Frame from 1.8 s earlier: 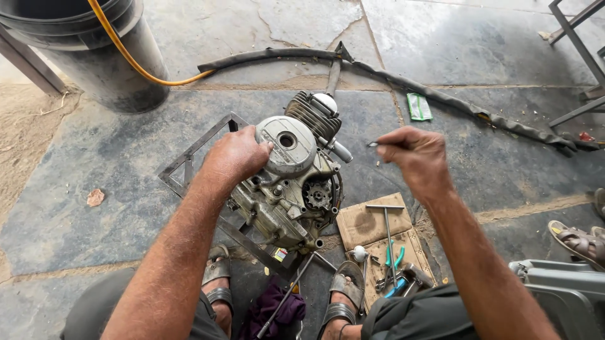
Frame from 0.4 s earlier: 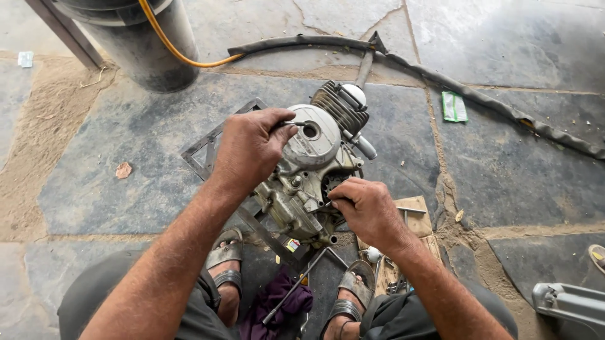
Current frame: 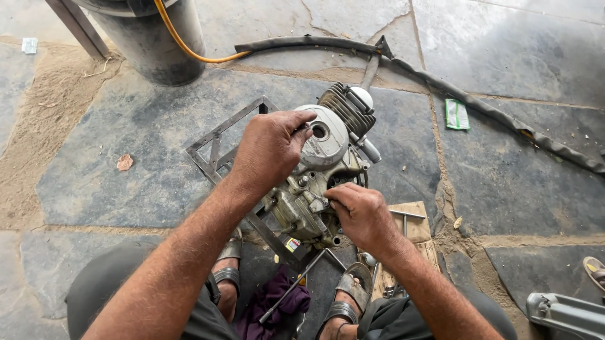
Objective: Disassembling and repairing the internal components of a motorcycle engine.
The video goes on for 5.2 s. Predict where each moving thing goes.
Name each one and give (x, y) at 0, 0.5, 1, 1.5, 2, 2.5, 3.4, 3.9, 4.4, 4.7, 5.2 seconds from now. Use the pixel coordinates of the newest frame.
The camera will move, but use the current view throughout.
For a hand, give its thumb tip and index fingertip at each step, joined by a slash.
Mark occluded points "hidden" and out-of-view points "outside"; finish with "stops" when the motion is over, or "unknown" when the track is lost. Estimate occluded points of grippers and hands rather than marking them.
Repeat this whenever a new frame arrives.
short steel bolt: (327, 196) (359, 170) (340, 199) hidden hidden hidden hidden hidden hidden hidden hidden
long dark bolt: (305, 126) (336, 154) (337, 203) (379, 163) (368, 170) (367, 161) (374, 168) stops
left hand: (312, 132)/(314, 114) (329, 155)/(332, 98) (332, 201)/(347, 132) (323, 133)/(319, 112) (325, 134)/(321, 115) (330, 166)/(327, 134) (333, 172)/(307, 101) (368, 165)/(361, 91) (340, 127)/(311, 54) (319, 87)/(274, 38) (307, 58)/(263, 23)
right hand: (332, 202)/(326, 195) (358, 183)/(355, 162) (341, 213)/(339, 191) (389, 159)/(392, 154) (373, 172)/(370, 167) (373, 161)/(369, 159) (433, 152)/(434, 145) (391, 253)/(394, 250) (386, 271)/(388, 266) (389, 273)/(395, 273) (409, 136)/(411, 131)

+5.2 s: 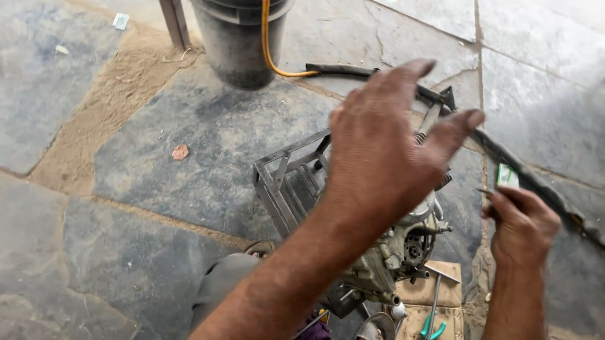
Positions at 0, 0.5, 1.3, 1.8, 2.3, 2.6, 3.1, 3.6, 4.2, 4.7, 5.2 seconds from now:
short dark bolt: (486, 191) hidden hidden (434, 140) (449, 145) (458, 145) (462, 148) (443, 143) (451, 143) (451, 143) hidden
left hand: (470, 119)/(416, 67) (447, 102)/(396, 46) (448, 116)/(405, 56) (416, 138)/(396, 94) (312, 176)/(300, 132) (281, 178)/(274, 136) (305, 211)/(304, 184) (325, 213)/(311, 198) (331, 210)/(312, 191) (343, 180)/(316, 167) (420, 222)/(379, 135)
right hand: (490, 196)/(493, 190) (328, 143)/(336, 139) (393, 135)/(401, 131) (444, 147)/(439, 136) (443, 152)/(442, 143) (447, 154)/(449, 145) (450, 158)/(454, 153) (435, 159)/(440, 152) (440, 167)/(434, 158) (445, 155)/(440, 140) outside

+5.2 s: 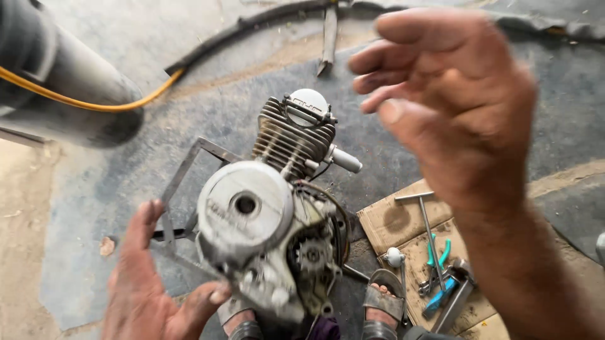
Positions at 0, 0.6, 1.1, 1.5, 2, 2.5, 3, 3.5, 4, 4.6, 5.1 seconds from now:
long steel bolt: hidden hidden hidden hidden hidden hidden hidden (319, 204) (301, 203) (305, 215) (285, 223)
left hand: (226, 289)/(136, 206) (242, 257)/(172, 209) (283, 308)/(246, 282) outside/(252, 333) outside outside/(49, 325) outside/(79, 313) outside/(119, 306) outside/(105, 304) (177, 331)/(137, 280) outside/(139, 312)
right hand: (387, 91)/(385, 29) outside (453, 240)/(461, 215) (454, 233)/(454, 219) (415, 269)/(418, 264) (413, 272)/(420, 266) (419, 259)/(422, 259) (333, 196)/(330, 190) (317, 193)/(309, 185) (322, 202)/(300, 191) (318, 206)/(295, 204)

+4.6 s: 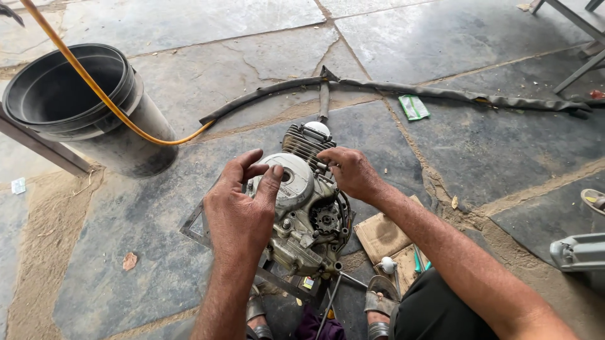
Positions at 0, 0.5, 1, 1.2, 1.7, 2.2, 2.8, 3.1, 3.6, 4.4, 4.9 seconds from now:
steel ring spanner: (395, 278) (395, 278) (395, 278) (395, 278) (395, 278) (395, 278) (397, 270) (396, 273) (401, 276) (413, 190) (401, 220)
long steel bolt: (326, 165) (313, 173) (312, 157) (312, 150) stops
left hand: (279, 170)/(256, 152) (293, 167)/(271, 147) (269, 176)/(251, 158) (275, 186)/(257, 165) (292, 189)/(274, 167) (283, 184)/(266, 164) (294, 186)/(276, 162) (299, 192)/(282, 169) (297, 198)/(280, 176) (301, 216)/(294, 211) (306, 233)/(304, 221)
right hand: (334, 165)/(320, 158) (331, 169)/(316, 170) (389, 155)/(385, 140) (431, 174)/(427, 164) (427, 188)/(427, 186) (403, 287)/(410, 287) (395, 277)/(402, 277) (393, 275)/(404, 273) (392, 278)/(400, 279) (378, 189)/(370, 188) (358, 228)/(345, 221)

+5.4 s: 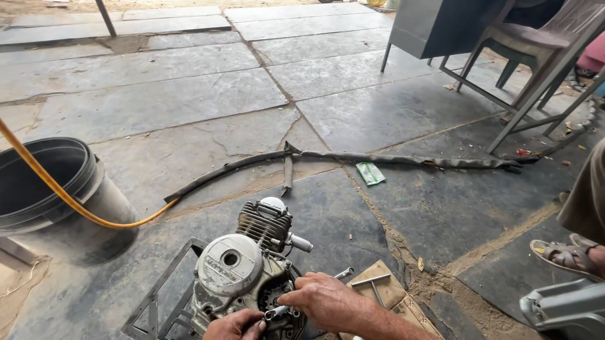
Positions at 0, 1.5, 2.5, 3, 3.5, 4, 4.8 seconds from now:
steel ring spanner: (310, 294) (270, 304) (269, 324) (275, 308) (277, 306) outside (270, 281)
left hand: (261, 325)/(263, 314) (239, 303)/(240, 300) (247, 304)/(252, 303) (253, 309)/(256, 306) (248, 304)/(253, 302) (257, 307)/(257, 308) (261, 304)/(257, 310)
right hand: (294, 308)/(283, 305) (287, 300)/(275, 295) (281, 308)/(275, 318) (276, 310)/(282, 315) (281, 303)/(281, 317) (267, 322)/(270, 337) (272, 302)/(281, 291)

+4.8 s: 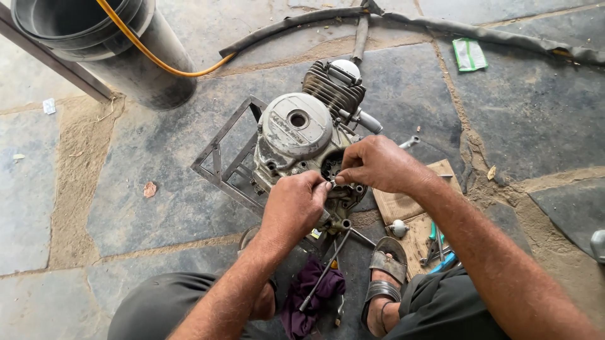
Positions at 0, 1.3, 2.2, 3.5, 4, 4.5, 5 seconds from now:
steel ring spanner: (374, 163) (368, 160) (382, 179) (388, 182) (418, 167) (424, 191) (394, 184)
left hand: (328, 184)/(323, 189) (325, 183)/(321, 187) (324, 184)/(322, 186) (324, 179)/(323, 180) (328, 207)/(331, 179) (326, 200)/(329, 177) (334, 205)/(324, 178)
right hand: (339, 184)/(349, 176) (336, 178)/(343, 176) (343, 184)/(355, 190) (349, 184)/(350, 188) (370, 154)/(375, 157) (376, 177)/(383, 183) (360, 183)/(355, 184)

